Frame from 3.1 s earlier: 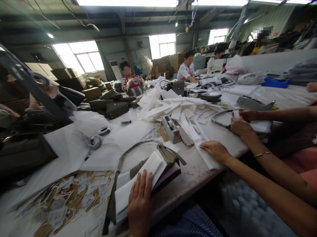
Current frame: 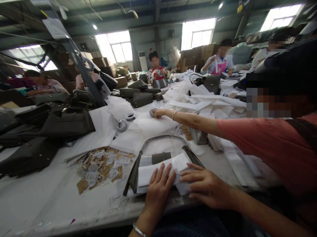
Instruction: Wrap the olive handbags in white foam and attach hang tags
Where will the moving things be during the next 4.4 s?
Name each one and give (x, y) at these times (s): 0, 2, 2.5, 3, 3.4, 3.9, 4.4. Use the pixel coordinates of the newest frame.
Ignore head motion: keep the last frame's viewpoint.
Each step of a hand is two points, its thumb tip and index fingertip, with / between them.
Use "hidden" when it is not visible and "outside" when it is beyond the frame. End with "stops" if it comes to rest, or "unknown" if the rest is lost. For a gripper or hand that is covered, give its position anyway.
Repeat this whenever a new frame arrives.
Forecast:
translucent plastic strip: (181, 174) hidden hidden (180, 183) (187, 187) (186, 180) (189, 189)
right hand: (193, 197)/(185, 194) outside outside outside (197, 190)/(186, 182) (191, 183)/(182, 177) (195, 186)/(185, 179)

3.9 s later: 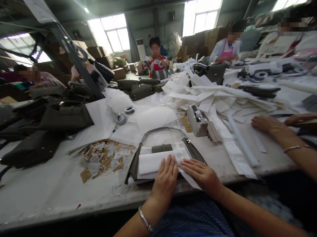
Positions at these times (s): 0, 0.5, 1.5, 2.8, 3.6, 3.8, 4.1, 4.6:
translucent plastic strip: (184, 170) (188, 177) (185, 173) (184, 162) (186, 170) (187, 170) (188, 180) (193, 188)
left hand: (174, 172)/(177, 162) (169, 176)/(182, 164) (171, 176)/(183, 164) (177, 178)/(186, 169) (176, 177)/(185, 169) (175, 177)/(185, 169) (174, 176)/(185, 168) (176, 178)/(186, 169)
right hand: (190, 172)/(180, 167) (193, 175)/(184, 168) (190, 193)/(188, 196) (176, 148)/(179, 151) (204, 195)/(191, 191) (199, 195)/(188, 191) (199, 201)/(189, 200) (207, 209)/(195, 209)

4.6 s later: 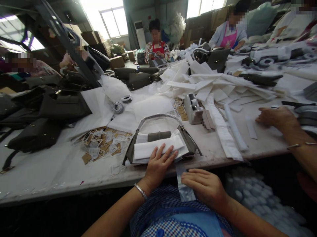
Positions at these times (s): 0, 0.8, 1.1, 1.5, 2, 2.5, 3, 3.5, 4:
translucent plastic strip: (181, 167) (176, 148) (177, 148) (178, 147) (176, 143) (177, 142) (177, 142) (176, 142) (178, 147)
piece of clear tape: hidden hidden hidden hidden hidden hidden (201, 122) (197, 129) (172, 142)
left hand: (168, 160)/(177, 152) (168, 159)/(174, 153) (172, 157)/(177, 148) stops
right hand: (191, 182)/(181, 182) (172, 140)/(175, 141) (173, 137)/(176, 139) (172, 136)/(175, 138) (195, 104)/(195, 105) unknown

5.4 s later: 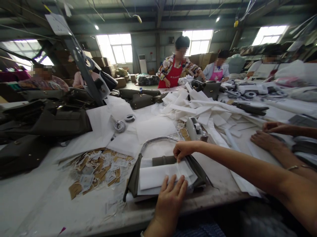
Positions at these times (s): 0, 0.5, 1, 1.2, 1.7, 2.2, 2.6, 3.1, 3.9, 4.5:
olive handbag with white foam wrap: (166, 176) (166, 176) (166, 176) (166, 176) (166, 176) (166, 176) (166, 176) (164, 176) (174, 169) (173, 169)
translucent plastic strip: (186, 172) (186, 172) (186, 172) (186, 172) (186, 172) (186, 172) (189, 173) (191, 168) (193, 160) (191, 158)
left hand: (185, 191)/(187, 182) (186, 193)/(188, 182) (186, 193)/(188, 182) (186, 192)/(188, 181) (186, 193)/(188, 183) (186, 193)/(188, 182) (186, 191)/(188, 182) (182, 190)/(186, 182) (161, 193)/(166, 180) (162, 197)/(166, 181)
right hand: (178, 163)/(178, 161) (178, 162)/(177, 159) (177, 160)/(173, 156) (177, 159)/(173, 155) (177, 156)/(174, 156) (176, 167)/(177, 162) (176, 163)/(176, 160) (183, 178)/(176, 166) (208, 177)/(195, 168) (193, 188)/(190, 181)

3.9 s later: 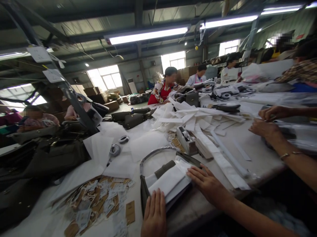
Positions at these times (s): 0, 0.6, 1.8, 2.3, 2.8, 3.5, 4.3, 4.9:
olive handbag with white foam wrap: (169, 181) (168, 181) (162, 178) (161, 176) (158, 174) (160, 166) (177, 186) (182, 182)
translucent plastic strip: (184, 167) (182, 165) (173, 161) (171, 160) (167, 158) (168, 151) (183, 164) (195, 174)
translucent plastic strip: hidden hidden (222, 163) (221, 161) (200, 227) (170, 204) (160, 177) (157, 185)
left hand: (161, 211)/(163, 194) (162, 214)/(162, 195) (149, 203)/(148, 188) (148, 200)/(145, 185) (146, 200)/(141, 184) (146, 196)/(141, 182) (166, 213)/(172, 197) (169, 212)/(172, 196)
right hand: (200, 181)/(187, 175) (187, 196)/(185, 189) (216, 155)/(212, 150) (215, 159)/(212, 159) (197, 191)/(196, 175) (171, 191)/(163, 189) (150, 163)/(154, 165) (154, 177)/(153, 176)

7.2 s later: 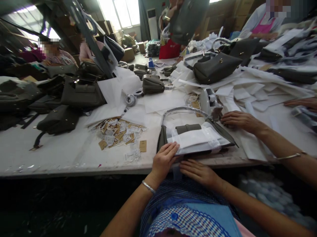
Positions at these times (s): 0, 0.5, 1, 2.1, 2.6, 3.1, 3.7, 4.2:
translucent plastic strip: (176, 158) (173, 144) (177, 163) (172, 143) (175, 143) (175, 142) (175, 142) (175, 145)
piece of clear tape: hidden hidden hidden hidden hidden (212, 99) (220, 116) (209, 131)
left hand: (177, 156)/(179, 144) (171, 166)/(163, 172) (176, 155)/(178, 146) (173, 154)/(178, 146) (168, 155)/(176, 145) stops

